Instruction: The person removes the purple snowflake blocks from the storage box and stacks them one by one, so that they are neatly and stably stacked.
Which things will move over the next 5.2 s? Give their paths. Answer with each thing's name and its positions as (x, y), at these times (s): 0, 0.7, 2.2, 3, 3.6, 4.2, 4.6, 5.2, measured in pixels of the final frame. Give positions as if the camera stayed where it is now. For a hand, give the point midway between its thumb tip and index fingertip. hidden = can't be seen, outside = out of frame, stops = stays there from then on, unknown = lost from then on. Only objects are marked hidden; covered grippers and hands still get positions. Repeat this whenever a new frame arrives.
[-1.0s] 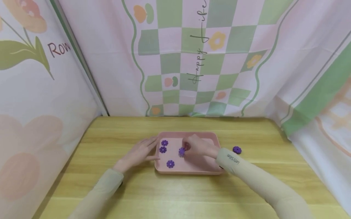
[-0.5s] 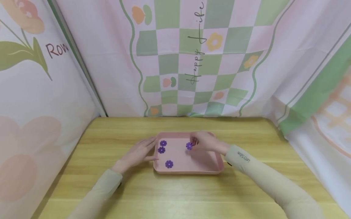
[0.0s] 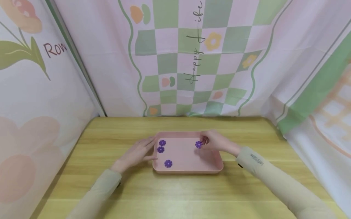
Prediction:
purple snowflake block: (199, 144) (215, 140) (234, 148) stops
right hand: (209, 146) (224, 142) (244, 149) (244, 148) (237, 144) (228, 143) (220, 145) (208, 146)

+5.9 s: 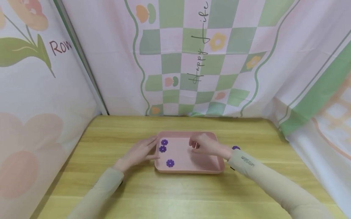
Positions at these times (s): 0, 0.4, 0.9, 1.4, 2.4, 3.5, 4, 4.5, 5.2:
purple snowflake block: (171, 163) (171, 163) (171, 163) (171, 163) (170, 163) (172, 163) (180, 158) (193, 151) (210, 147)
right hand: (199, 148) (192, 152) (184, 157) (181, 161) (178, 164) (179, 164) (188, 159) (203, 153) (218, 149)

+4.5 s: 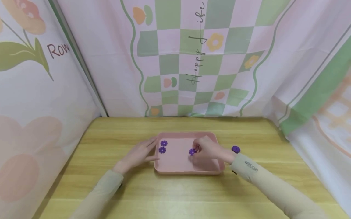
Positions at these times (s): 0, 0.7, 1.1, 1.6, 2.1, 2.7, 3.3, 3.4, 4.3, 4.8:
purple snowflake block: (192, 152) (209, 147) (217, 145) (228, 144) (234, 145) (235, 147) stops
right hand: (202, 154) (218, 149) (226, 148) (237, 146) (243, 147) (244, 148) (244, 150) (244, 150) (243, 148) (232, 143)

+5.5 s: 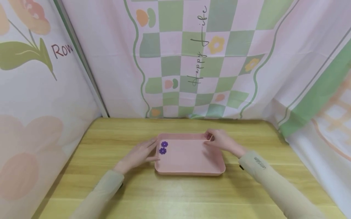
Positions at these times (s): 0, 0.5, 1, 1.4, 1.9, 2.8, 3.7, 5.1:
right hand: (212, 141) (202, 141) (192, 141) (185, 143) (178, 145) (170, 143) (172, 144) (175, 148)

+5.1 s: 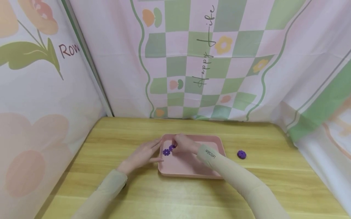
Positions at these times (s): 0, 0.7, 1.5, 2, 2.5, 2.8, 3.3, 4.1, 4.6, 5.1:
purple snowflake block: (172, 148) (178, 147) (198, 144) (210, 142) (221, 143) (227, 145) (236, 149) (242, 152) stops
right hand: (179, 149) (186, 147) (205, 147) (219, 144) (230, 145) (236, 147) (245, 151) (252, 155) (251, 155) (245, 149)

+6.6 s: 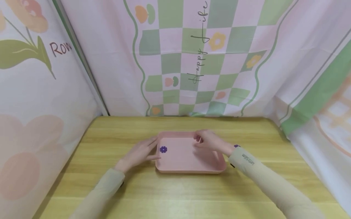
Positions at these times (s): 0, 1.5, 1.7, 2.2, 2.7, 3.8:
right hand: (202, 143) (177, 148) (174, 146) (172, 148) (171, 149) (171, 150)

